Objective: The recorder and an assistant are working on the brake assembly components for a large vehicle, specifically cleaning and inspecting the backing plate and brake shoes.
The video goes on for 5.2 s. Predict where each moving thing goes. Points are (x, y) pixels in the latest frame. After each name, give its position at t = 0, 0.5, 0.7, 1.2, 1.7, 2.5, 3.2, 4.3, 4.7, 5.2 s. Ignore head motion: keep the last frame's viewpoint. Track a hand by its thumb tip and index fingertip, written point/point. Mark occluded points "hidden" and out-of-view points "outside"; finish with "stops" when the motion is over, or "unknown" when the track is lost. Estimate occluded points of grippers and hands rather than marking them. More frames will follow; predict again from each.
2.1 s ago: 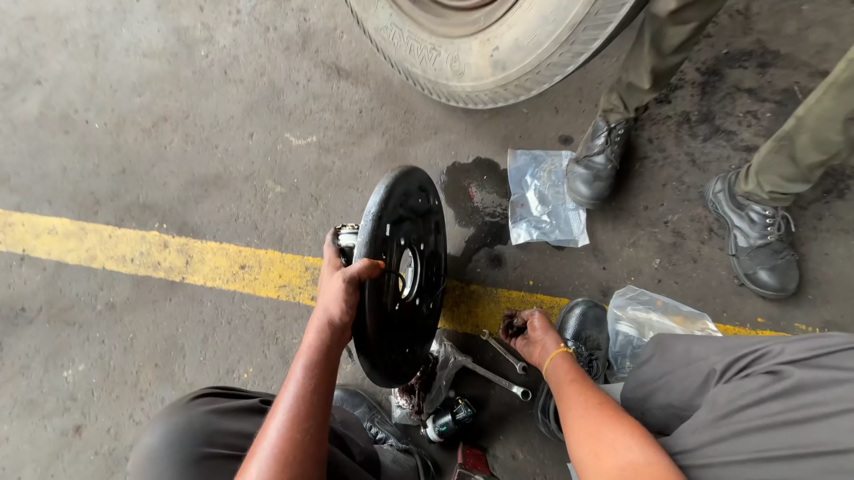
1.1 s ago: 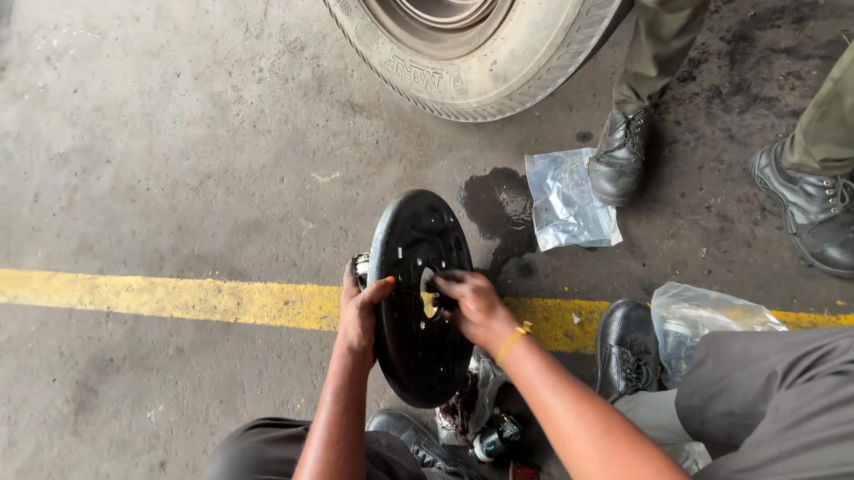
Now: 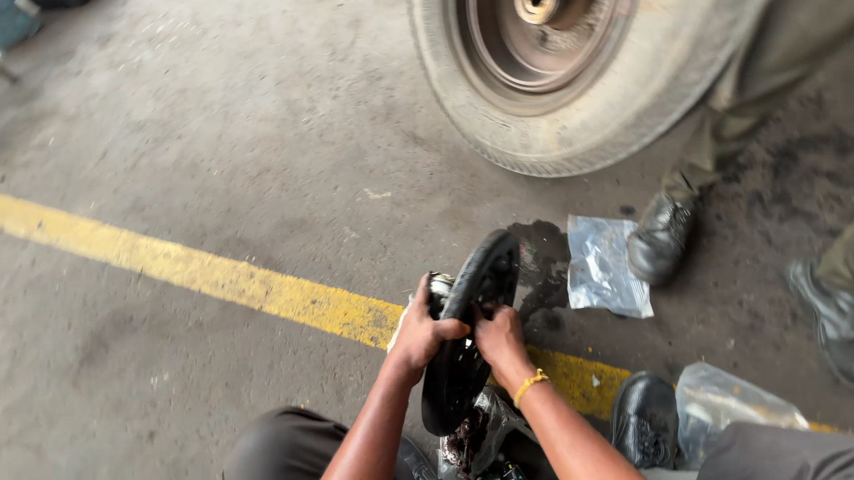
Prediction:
right hand: (471, 306)/(468, 315) (481, 310)/(474, 315) (479, 314)/(472, 321) (476, 310)/(464, 314) (477, 317)/(459, 317) (483, 313)/(462, 318) (489, 305)/(486, 329) (483, 319)/(470, 316) (474, 310)/(457, 316) (477, 309)/(458, 317)

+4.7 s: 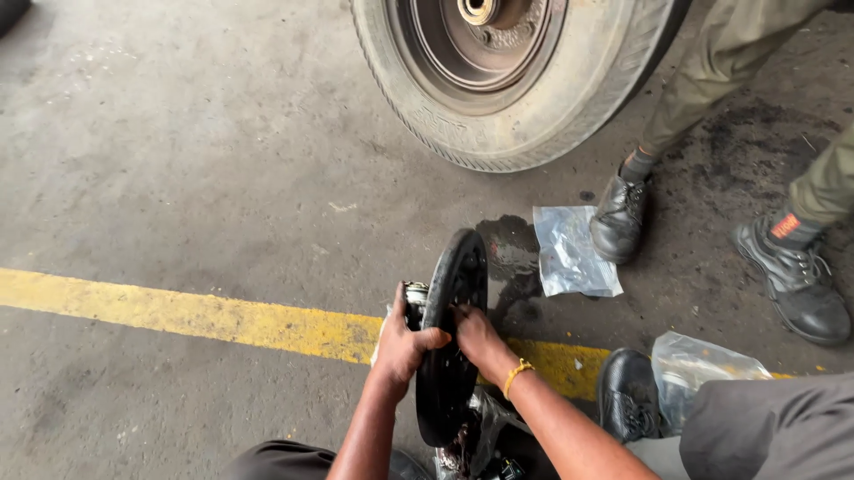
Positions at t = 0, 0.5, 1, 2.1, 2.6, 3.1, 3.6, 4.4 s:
left hand: (442, 341)/(401, 284) (442, 342)/(397, 286) (443, 339)/(397, 288) (439, 339)/(391, 289) (437, 339)/(388, 290) (435, 334)/(397, 285) (431, 299)/(405, 277) (426, 298)/(406, 280)
right hand: (453, 310)/(436, 318) (456, 309)/(437, 319) (459, 310)/(447, 315) (456, 314)/(438, 323) (465, 306)/(451, 319) (512, 306)/(498, 301) (464, 303)/(458, 295) (443, 313)/(442, 304)

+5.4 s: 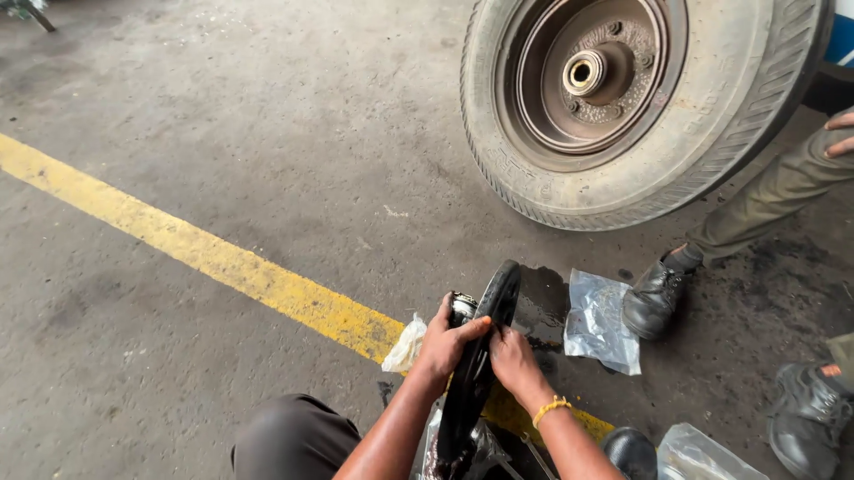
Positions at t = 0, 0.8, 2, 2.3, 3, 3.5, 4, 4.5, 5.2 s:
black brake backing plate with wheel cylinder: (479, 363) (477, 359) (480, 357) (482, 356) (481, 353) (480, 352) (481, 354) (482, 346) (486, 340)
right hand: (493, 327)/(489, 333) (491, 338)/(486, 328) (497, 323)/(486, 322) stops

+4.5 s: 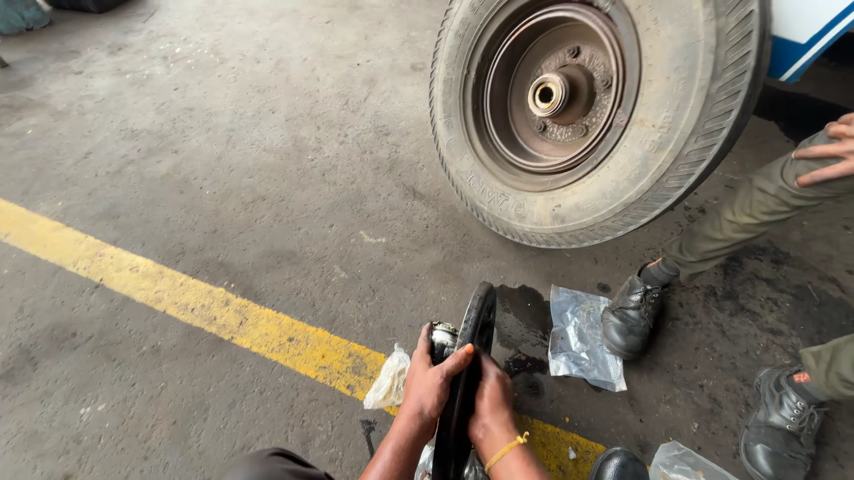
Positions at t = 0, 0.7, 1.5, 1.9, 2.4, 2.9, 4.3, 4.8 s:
black brake backing plate with wheel cylinder: (464, 383) (468, 377) (467, 370) (468, 369) (471, 384) (472, 384) (474, 395) (484, 386)
left hand: (469, 348)/(432, 323) (475, 347)/(435, 323) (474, 346)/(438, 321) (477, 354)/(438, 322) (486, 359)/(444, 323) (485, 361)/(442, 321) (476, 365)/(439, 324) (473, 356)/(447, 320)
right hand: (480, 350)/(463, 348) (484, 354)/(468, 351) (480, 356)/(466, 352) (471, 361)/(468, 352) (475, 364)/(475, 355) (475, 366)/(476, 353) (547, 406)/(546, 391) (515, 413)/(515, 403)

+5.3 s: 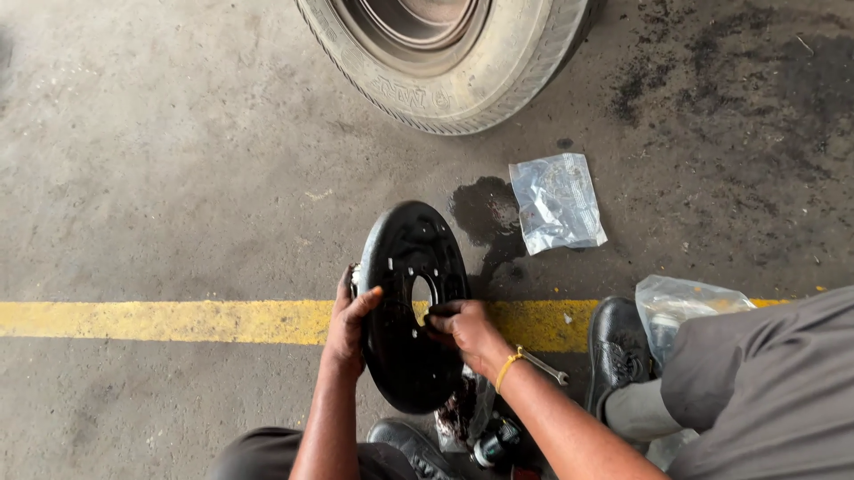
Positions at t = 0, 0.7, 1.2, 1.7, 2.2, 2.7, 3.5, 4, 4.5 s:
black brake backing plate with wheel cylinder: (412, 307) (415, 306) (414, 306) (411, 310) (411, 317) (416, 310) (416, 315) (418, 315) (431, 283)
left hand: (377, 293)/(356, 264) (384, 294)/(362, 263) (385, 291)/(360, 263) (388, 291)/(359, 261) (390, 294)/(375, 268) (397, 289)/(370, 257) (401, 290)/(366, 260) (407, 288)/(375, 260) (418, 283)/(381, 256)
right hand: (434, 319)/(427, 312) (420, 320)/(419, 309) (404, 326)/(400, 320) (406, 325)/(406, 316) (405, 313)/(412, 314) (417, 307)/(437, 321) (416, 312)/(419, 308) (414, 318)/(408, 297) (439, 311)/(432, 283)

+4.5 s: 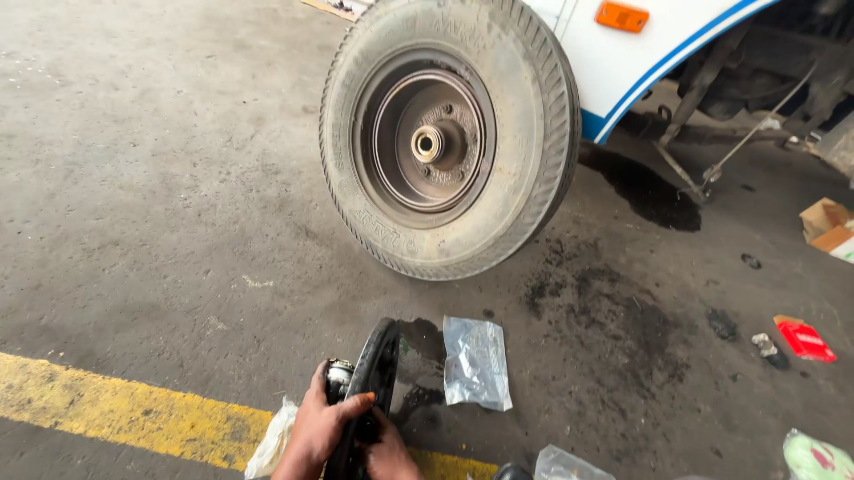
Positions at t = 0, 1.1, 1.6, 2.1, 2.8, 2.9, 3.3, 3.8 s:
black brake backing plate with wheel cylinder: (364, 404) (373, 382) (373, 383) (371, 400) (357, 434) (359, 430) (364, 427) (354, 433)
left hand: (368, 397)/(330, 363) (369, 385)/(331, 358) (367, 388)/(333, 357) (369, 413)/(345, 371) (331, 408)/(313, 370) stops
right hand: (355, 438)/(355, 406) (359, 418)/(353, 419) unknown

